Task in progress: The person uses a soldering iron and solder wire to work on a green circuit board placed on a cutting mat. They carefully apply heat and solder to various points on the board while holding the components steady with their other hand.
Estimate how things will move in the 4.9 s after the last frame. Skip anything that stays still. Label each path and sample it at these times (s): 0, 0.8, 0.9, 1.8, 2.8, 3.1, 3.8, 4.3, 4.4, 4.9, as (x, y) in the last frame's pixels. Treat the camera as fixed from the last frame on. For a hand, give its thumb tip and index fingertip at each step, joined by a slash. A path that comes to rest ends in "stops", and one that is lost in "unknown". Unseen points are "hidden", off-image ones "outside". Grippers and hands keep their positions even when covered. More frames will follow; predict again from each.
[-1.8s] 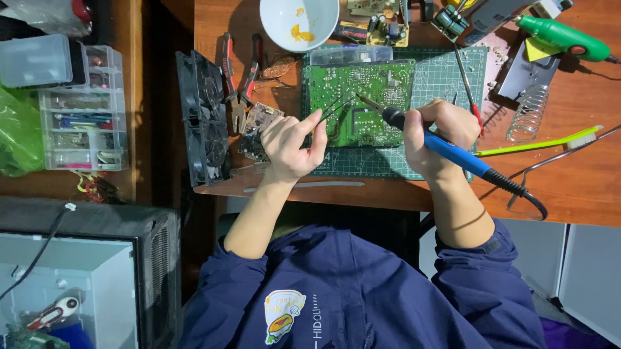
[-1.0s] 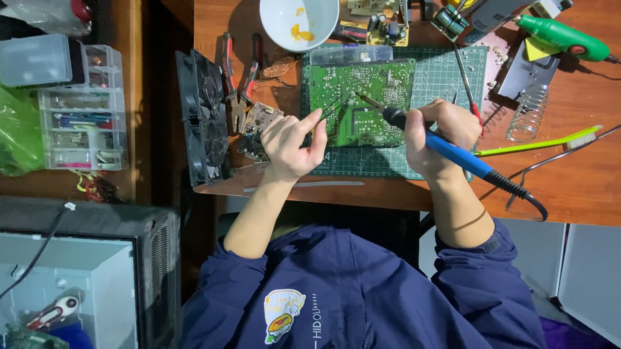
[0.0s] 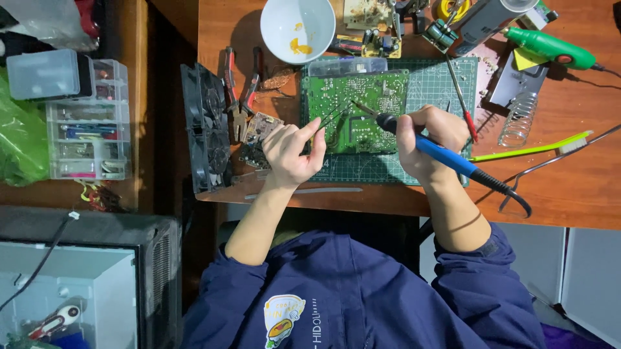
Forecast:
blue soldering iron: (427, 147) (428, 148) (430, 150) (432, 156) (436, 158) (432, 155) (433, 156) (431, 148) stops

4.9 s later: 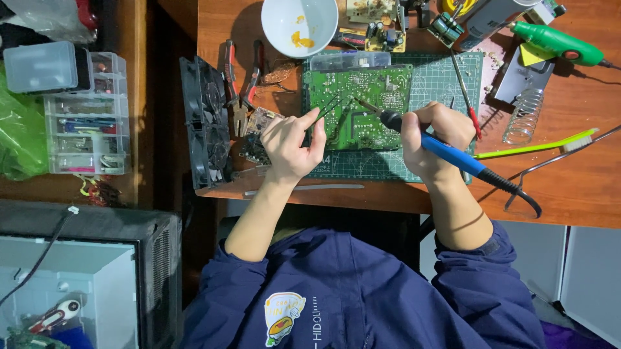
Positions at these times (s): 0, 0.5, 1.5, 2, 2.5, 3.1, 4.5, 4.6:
blue soldering iron: (431, 143) (446, 150) (444, 148) (446, 148) stops
thin black tweezers: (322, 111) (339, 127) (343, 122) stops
left hand: (321, 119)/(320, 110) (338, 134)/(340, 129) stops
right hand: (410, 111)/(411, 129) (428, 113)/(421, 125) (424, 113)/(418, 126) (427, 112)/(421, 128) stops

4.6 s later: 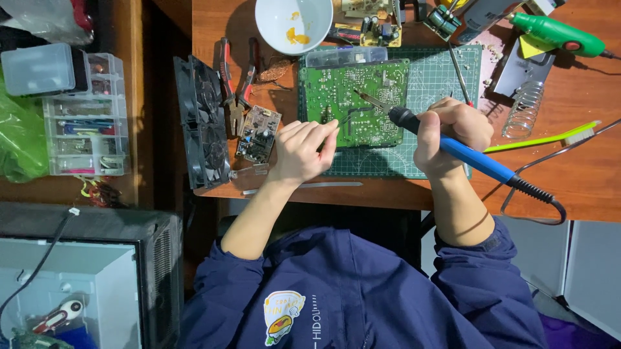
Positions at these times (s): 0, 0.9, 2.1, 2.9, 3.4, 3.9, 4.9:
blue soldering iron: (448, 144) (448, 144) (444, 138) (431, 138) stops
thin black tweezers: (341, 121) (342, 125) (331, 110) stops
left hand: (336, 130)/(342, 125) (333, 131)/(342, 128) (325, 116)/(328, 116) stops
right hand: (426, 109)/(422, 123) (425, 108)/(423, 122) (423, 102)/(420, 117) (411, 104)/(411, 124) stops

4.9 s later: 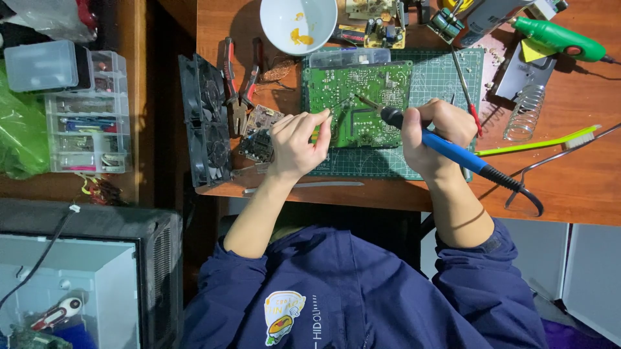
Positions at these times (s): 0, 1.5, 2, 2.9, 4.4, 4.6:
thin black tweezers: (333, 110) (329, 90) stops
left hand: (329, 116)/(331, 116) (329, 96)/(329, 89) stops

